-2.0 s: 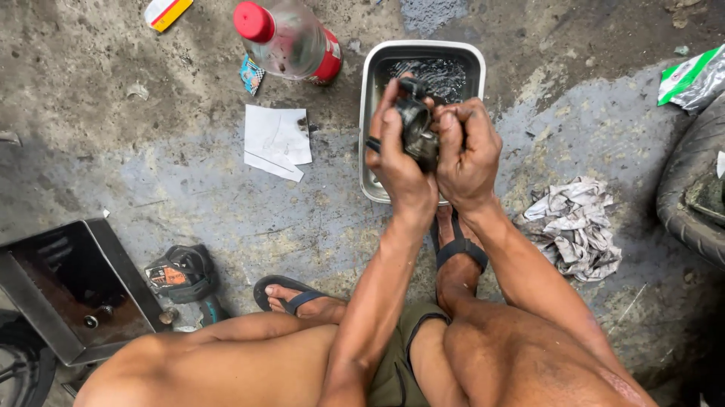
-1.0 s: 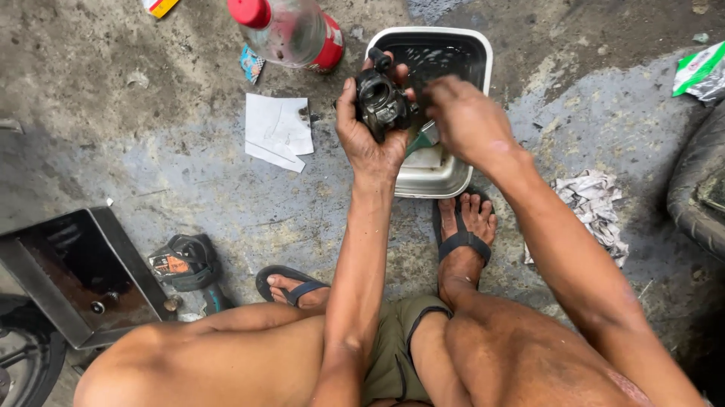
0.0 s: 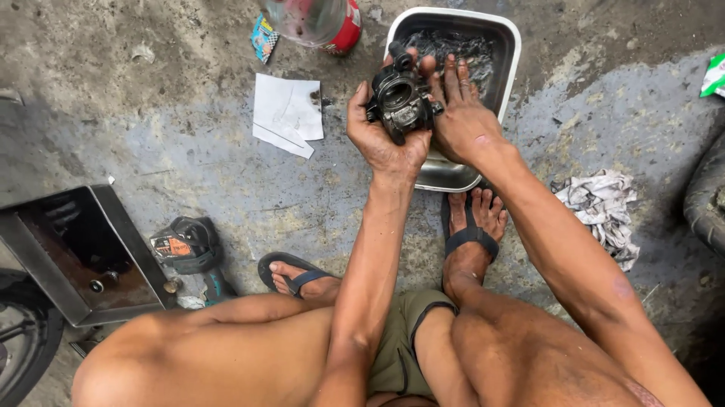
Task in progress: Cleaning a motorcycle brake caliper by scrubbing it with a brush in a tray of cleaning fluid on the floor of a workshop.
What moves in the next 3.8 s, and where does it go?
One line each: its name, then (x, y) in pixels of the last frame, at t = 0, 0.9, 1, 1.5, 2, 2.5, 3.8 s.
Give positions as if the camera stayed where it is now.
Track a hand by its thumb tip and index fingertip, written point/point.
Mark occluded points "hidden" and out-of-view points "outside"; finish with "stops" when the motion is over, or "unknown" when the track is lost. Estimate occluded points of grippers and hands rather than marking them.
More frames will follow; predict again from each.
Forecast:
black metal brake caliper: (401, 99) (382, 102) (382, 98) (408, 86) (417, 86) (385, 88) (408, 84)
green-handled paintbrush: (446, 143) (446, 143) (446, 143) (446, 143) (446, 143) (446, 143) (520, 107)
left hand: (366, 84)/(397, 54) (347, 80)/(388, 41) (350, 81)/(389, 42) (384, 79)/(371, 42) (429, 88)/(395, 45) (347, 87)/(360, 23) (371, 64)/(379, 24)
right hand: (445, 111)/(432, 69) (424, 103)/(448, 63) (430, 102)/(446, 62) (411, 142)/(421, 76) (452, 103)/(436, 88) (657, 67)/(497, 42) (507, 90)/(522, 100)

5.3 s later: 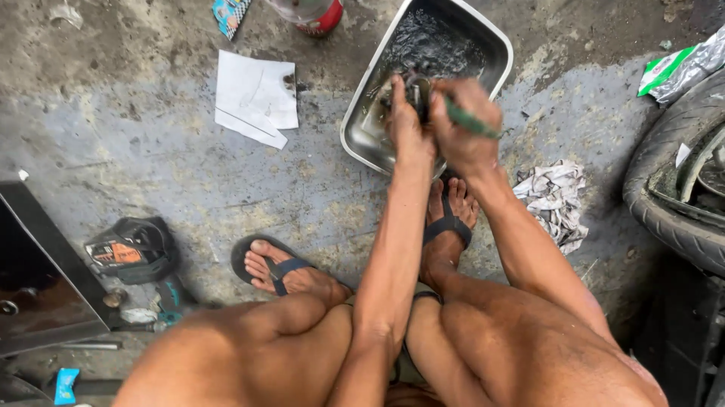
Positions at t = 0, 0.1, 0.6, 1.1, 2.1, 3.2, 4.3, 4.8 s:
black metal brake caliper: (415, 97) (418, 99) (421, 99) (403, 96) (394, 107) (418, 198) (462, 112) (421, 125)
green-handled paintbrush: (455, 112) (443, 135) (454, 131) (443, 105) (462, 52) hidden (517, 223) (510, 203)
left hand: (402, 69)/(414, 86) (401, 71)/(413, 78) (399, 82)/(405, 89) (376, 80)/(393, 77) (368, 103)/(372, 88) (427, 187)/(410, 176) (478, 123)/(458, 93) (444, 118)/(429, 87)
right hand: (437, 98)/(437, 93) (430, 124)/(429, 118) (438, 116)/(437, 110) (429, 108)/(423, 97) (447, 45)/(457, 33) (449, 197)/(451, 184) (531, 211)/(512, 210) (530, 161)/(512, 167)

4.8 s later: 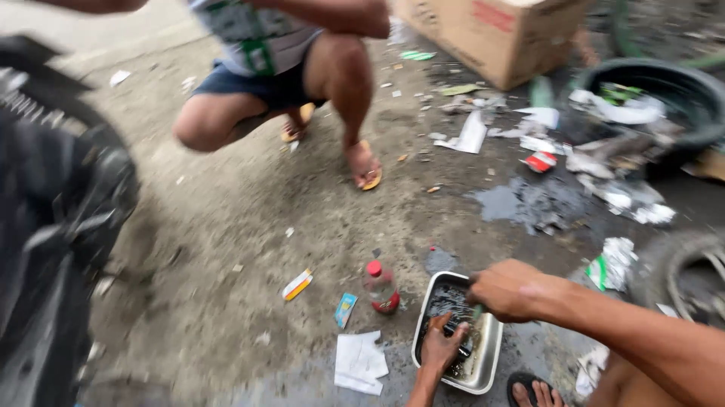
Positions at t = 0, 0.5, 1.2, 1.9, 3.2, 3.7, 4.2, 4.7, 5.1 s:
black metal brake caliper: (455, 336) (461, 336) (460, 341) (456, 324) (447, 299) (459, 296) (452, 309) (448, 311) (450, 318)
green-handled paintbrush: (477, 312) (492, 304) (493, 302) (495, 303) (480, 269) (489, 285) (472, 311) stops
left hand: (465, 324)/(451, 314) (467, 337)/(468, 306) (471, 361)/(475, 316) (467, 329)/(451, 311) (458, 319)/(449, 288) (468, 312)/(459, 276) (460, 320)/(455, 287) (462, 321)/(441, 281) (462, 329)/(437, 292)
right hand: (483, 301)/(483, 310) (490, 308)/(478, 310) (493, 311)/(480, 306) (493, 314)/(482, 308) (475, 278)/(474, 271) (481, 288)/(482, 284) (460, 314)/(461, 315) (458, 310)/(459, 311) (460, 320)/(463, 320)

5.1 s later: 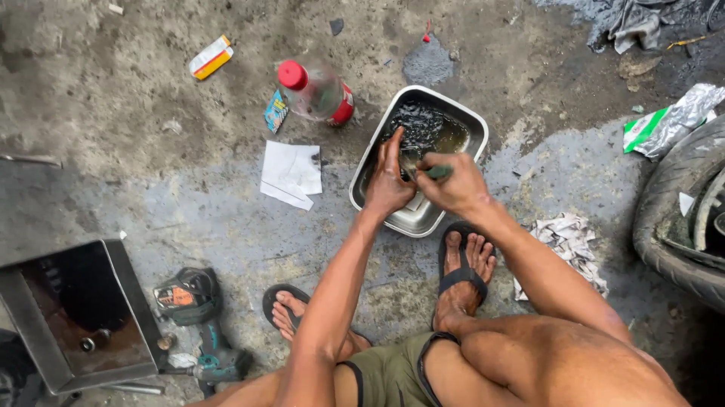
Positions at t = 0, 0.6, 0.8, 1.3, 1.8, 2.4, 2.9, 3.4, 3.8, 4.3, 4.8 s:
black metal brake caliper: (406, 167) (400, 162) (403, 157) (408, 165) (413, 155) (401, 164) (406, 157) (403, 157) (405, 156) (412, 150) (407, 155)
green-handled paintbrush: (431, 173) (421, 148) (442, 134) (423, 140) (437, 125) (411, 139) (442, 120) (417, 148) (425, 150) (434, 151) (428, 169)
left hand: (416, 184)/(401, 129) (416, 174)/(399, 133) (400, 180)/(411, 136) (404, 184)/(398, 136) (425, 182)/(404, 113) (414, 182)/(401, 131) (416, 176)/(396, 128) (416, 172)/(402, 134) (416, 172)/(406, 130) (418, 171)/(418, 118) (411, 175)/(410, 125)
right hand: (415, 177)/(419, 177) (405, 155)/(400, 150) (423, 152)/(425, 151) (407, 142)/(410, 144) (426, 125)/(426, 119) (400, 150)/(404, 152) (439, 128)/(446, 127) (410, 151)/(408, 151) (420, 155)/(422, 160) (431, 163)/(433, 158) (417, 162)/(416, 149)

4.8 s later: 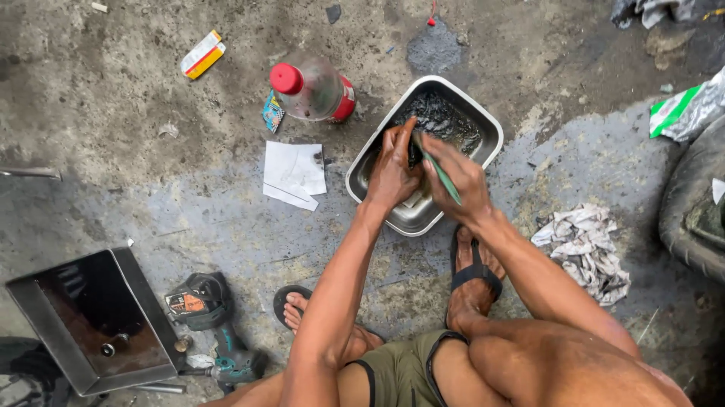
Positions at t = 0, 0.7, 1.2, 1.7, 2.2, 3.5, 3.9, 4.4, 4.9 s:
black metal brake caliper: (413, 153) (416, 158) (416, 159) (412, 158) (410, 153) (409, 165) (404, 175) (411, 167) (408, 168)
green-handled paintbrush: (436, 170) (456, 137) (443, 159) (444, 166) (436, 129) (443, 148) (410, 141) (450, 136) (438, 177)
left hand: (418, 173)/(415, 121) (423, 175)/(425, 131) (426, 169)/(429, 134) (440, 170)/(426, 124) (429, 171)/(414, 129) (419, 173)/(417, 140) (418, 175)/(414, 148) (421, 181)/(414, 140) (421, 182)/(414, 139)
right hand: (424, 163)/(422, 149) (430, 144)/(429, 131) (438, 166)/(435, 157) (422, 169)/(421, 166) (441, 131)/(439, 126) (417, 157)/(420, 152) (387, 157)/(389, 149) (424, 134)/(425, 129) (423, 178)/(426, 176)

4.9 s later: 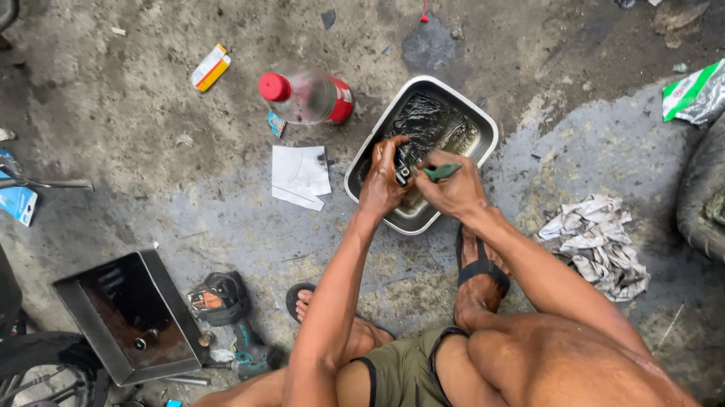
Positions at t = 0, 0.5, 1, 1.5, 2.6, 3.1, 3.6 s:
black metal brake caliper: (404, 165) (401, 169) (404, 168) (405, 163) (406, 170) (408, 165) (391, 173)
green-handled paintbrush: (434, 173) (446, 139) (428, 147) (436, 140) (428, 157) (434, 153) (418, 169)
right hand: (419, 175)/(422, 173) (417, 141)/(422, 134) (405, 151)/(413, 148) (441, 129)/(438, 125) (408, 163)/(416, 158) (435, 162)/(433, 153) (402, 170)/(404, 169)

